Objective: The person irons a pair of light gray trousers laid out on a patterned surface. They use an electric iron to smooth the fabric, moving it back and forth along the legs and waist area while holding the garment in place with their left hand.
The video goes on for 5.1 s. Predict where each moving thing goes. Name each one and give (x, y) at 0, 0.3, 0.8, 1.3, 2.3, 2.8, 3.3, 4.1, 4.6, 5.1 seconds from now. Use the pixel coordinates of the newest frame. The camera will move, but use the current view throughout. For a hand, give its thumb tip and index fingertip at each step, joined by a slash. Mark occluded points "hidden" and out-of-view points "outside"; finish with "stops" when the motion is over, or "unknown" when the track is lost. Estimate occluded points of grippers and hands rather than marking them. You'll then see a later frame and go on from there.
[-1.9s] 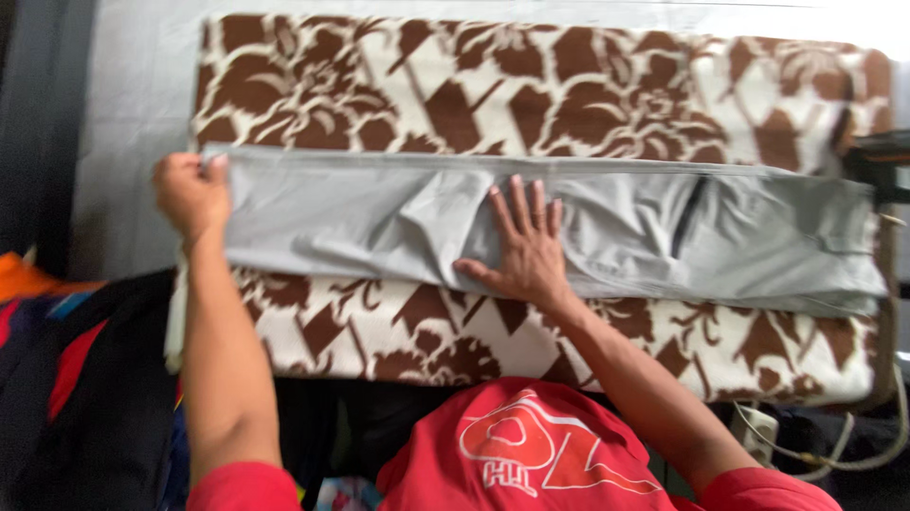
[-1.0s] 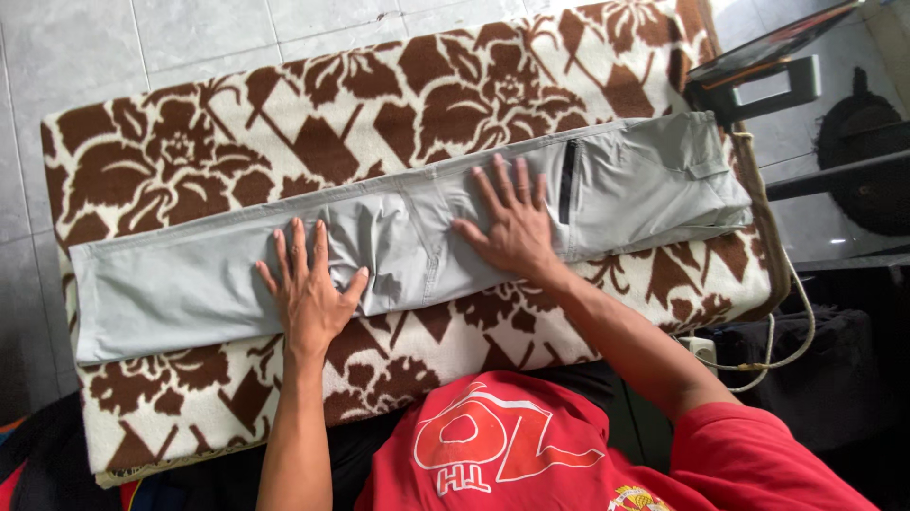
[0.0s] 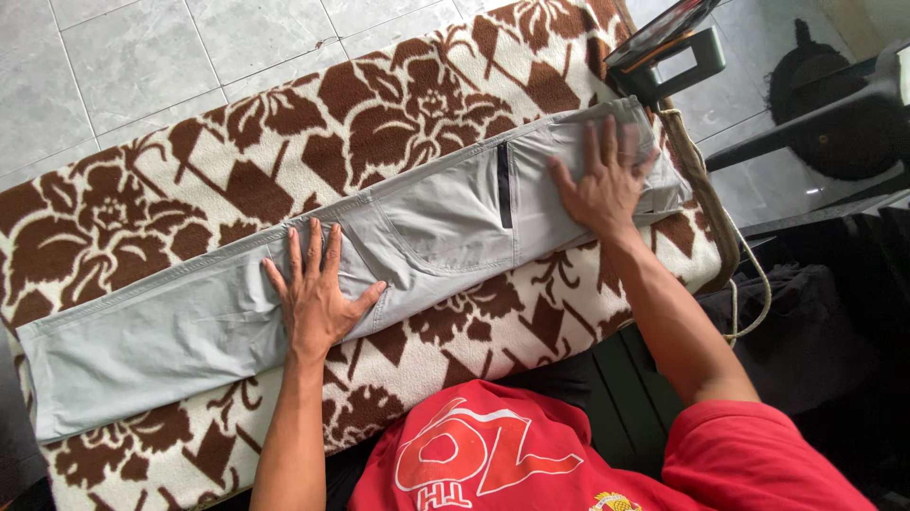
left hand: (388, 291)/(334, 228) (390, 286)/(331, 226) (580, 246)/(571, 219) (606, 212)/(608, 204) (615, 244)/(633, 227) (574, 255)/(579, 225) (545, 263)/(531, 203) (306, 277)/(265, 239) (188, 325)/(139, 300) (106, 353)/(41, 348)
right hand: (553, 161)/(593, 117) (587, 163)/(609, 132) (657, 223)/(680, 188) (681, 196)/(684, 195) (656, 183)/(665, 159) (596, 182)/(615, 138) (557, 166)/(576, 111) (401, 234)/(399, 175) (332, 284)/(335, 217) (295, 340)/(289, 255)

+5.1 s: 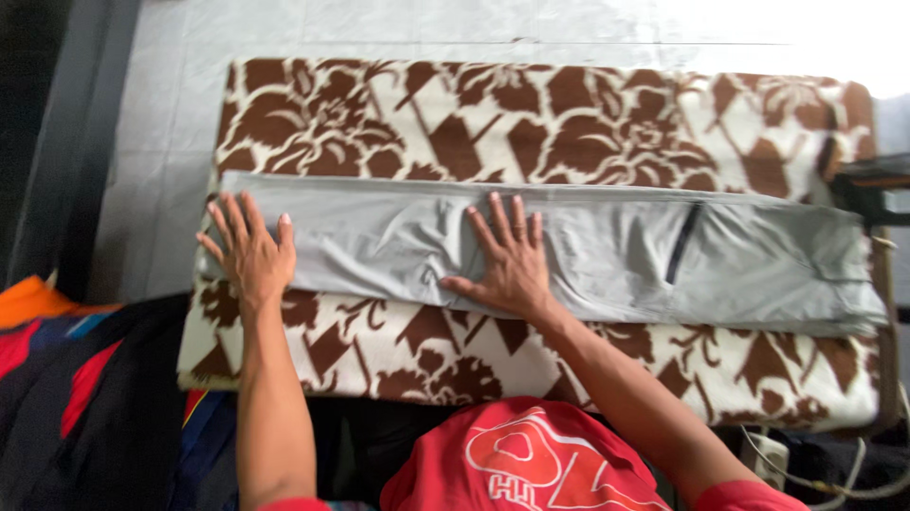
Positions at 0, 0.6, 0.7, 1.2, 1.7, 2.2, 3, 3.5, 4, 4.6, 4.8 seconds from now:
electric clothes iron: (876, 192) (876, 192) (876, 192) outside (810, 279) (358, 211) (343, 229) (316, 229) (313, 231) (312, 254) (292, 247)
left hand: (289, 218)/(246, 190) (558, 247)/(535, 191) (555, 250)/(531, 193) (530, 244)/(517, 189) (339, 233)/(298, 205) (312, 254)/(238, 229) (324, 265)/(227, 240) (326, 267)/(218, 242) (288, 266)/(223, 242) (242, 273)/(220, 248) (242, 269)/(219, 249)
right hand: (445, 285)/(474, 209) (877, 224)/outside outside outside (766, 262)/(800, 258) (316, 197)/(344, 176) (292, 217)/(316, 198) (264, 215)/(288, 195) (261, 220)/(284, 199) (262, 248)/(290, 233) (243, 238)/(272, 224)

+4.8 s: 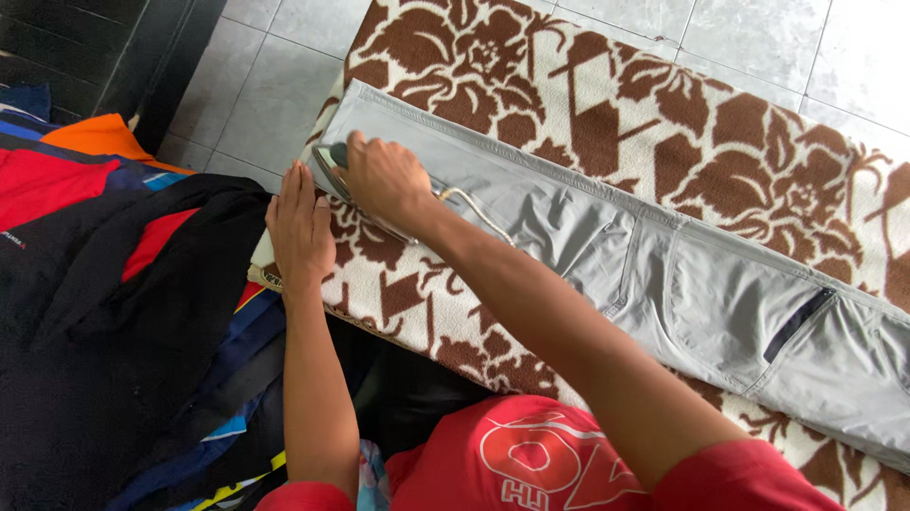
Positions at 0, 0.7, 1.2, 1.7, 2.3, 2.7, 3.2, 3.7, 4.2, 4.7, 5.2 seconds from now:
electric clothes iron: (367, 187) (432, 181) (457, 178) (472, 181) (475, 170) (477, 202) (433, 215) (421, 217) (444, 220) (455, 199) (507, 179)
left hand: (320, 198)/(302, 167) (337, 201)/(302, 165) (338, 201)/(301, 167) (335, 200)/(295, 167) (334, 199)/(295, 166) (324, 200)/(294, 168) (314, 199)/(296, 165) (320, 197)/(313, 163) (320, 196)/(311, 165) (394, 176)/(370, 147) (411, 184)/(370, 145)
right hand: (334, 167)/(364, 162) (408, 148)/(433, 142) (431, 147)/(459, 143) (451, 152)/(479, 139) (455, 132)/(482, 130) (441, 187)/(466, 165) (399, 208)/(419, 190) (385, 210)/(408, 190) (409, 207)/(434, 192) (425, 177)/(455, 170) (483, 145)/(515, 143)

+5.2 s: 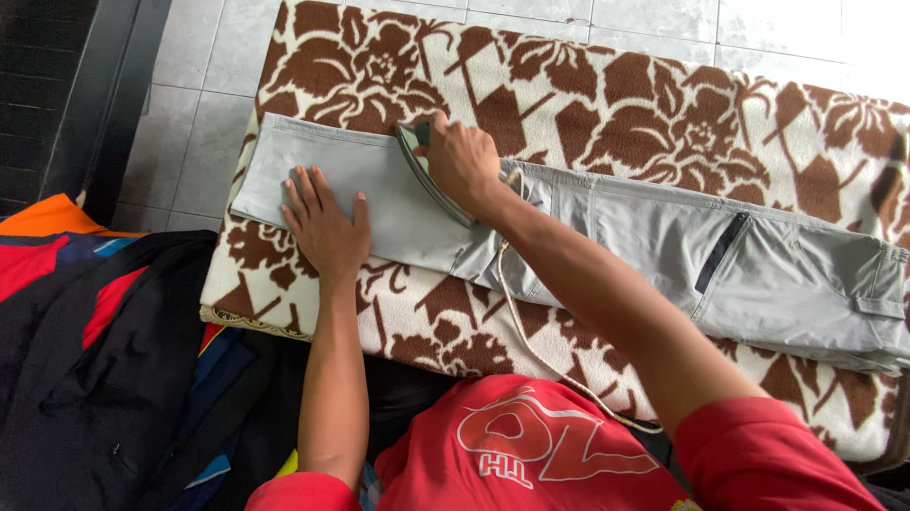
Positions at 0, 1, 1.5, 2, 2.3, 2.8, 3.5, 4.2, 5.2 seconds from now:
electric clothes iron: (446, 172) (442, 195) (414, 224) (383, 223) (399, 222) (446, 188) (413, 173) (338, 147) (519, 172)
left hand: (358, 195)/(312, 168) (334, 196)/(301, 163) (313, 202)/(287, 169) (309, 202)/(288, 169) (318, 204)/(289, 169) (321, 206)/(287, 171) (318, 203)/(285, 170) (323, 207)/(281, 171) (321, 214)/(279, 181)
right hand: (416, 145)/(447, 137) (408, 183)/(436, 163) (383, 215)/(402, 207) (348, 221)/(372, 201) (368, 207)/(388, 192) (417, 168)/(445, 154) (379, 151)/(410, 138) (298, 124)/(332, 113) (478, 153)/(501, 130)

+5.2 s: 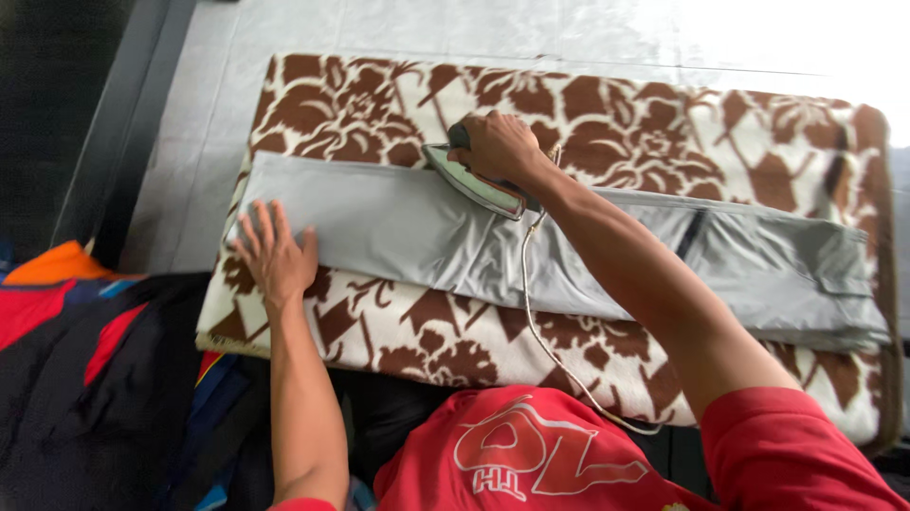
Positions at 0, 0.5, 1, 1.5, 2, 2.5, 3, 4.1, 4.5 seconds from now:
electric clothes iron: (486, 173) (505, 204) (498, 216) (497, 234) (493, 257) (483, 286) (533, 280) (549, 233) (541, 227)
left hand: (311, 228)/(271, 201) (414, 210)/(419, 173) (411, 201)/(416, 163) (414, 196)/(421, 161) (410, 198)/(417, 162) (408, 198)/(413, 166) (415, 216)/(403, 186) (498, 246)/(490, 196) (497, 242)/(490, 194)
right hand: (448, 159)/(467, 138) (477, 194)/(498, 177) (471, 209)/(495, 196) (470, 231)/(489, 218) (460, 257)/(477, 245) (449, 296)/(471, 276) (503, 279)/(517, 270) (540, 204)/(556, 194) (540, 199)/(553, 196)

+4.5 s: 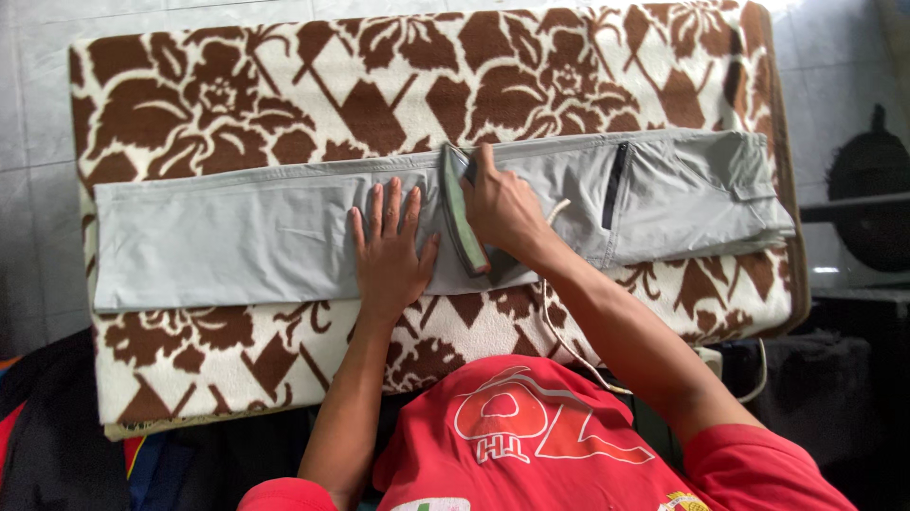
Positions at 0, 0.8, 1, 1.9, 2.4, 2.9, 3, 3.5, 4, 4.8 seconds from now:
electric clothes iron: (478, 210) (487, 256) (489, 255) (528, 242) (547, 229) (546, 228) (544, 227) (545, 219) (549, 216) (548, 208)
left hand: (436, 238)/(414, 189) (424, 216)/(418, 173) (425, 216)/(418, 174) (424, 216)/(416, 173) (426, 215)/(417, 171) (427, 214)/(414, 171) (446, 208)/(425, 166) (479, 219)/(468, 174) stops
right hand: (469, 182)/(480, 173) (481, 216)/(485, 204) (482, 218)/(487, 203) (527, 203)/(531, 185) (542, 192)/(549, 178) (542, 185)/(555, 171) (544, 184)/(552, 169) (552, 171)/(555, 163) (564, 166)/(563, 155) (569, 155)/(570, 146)

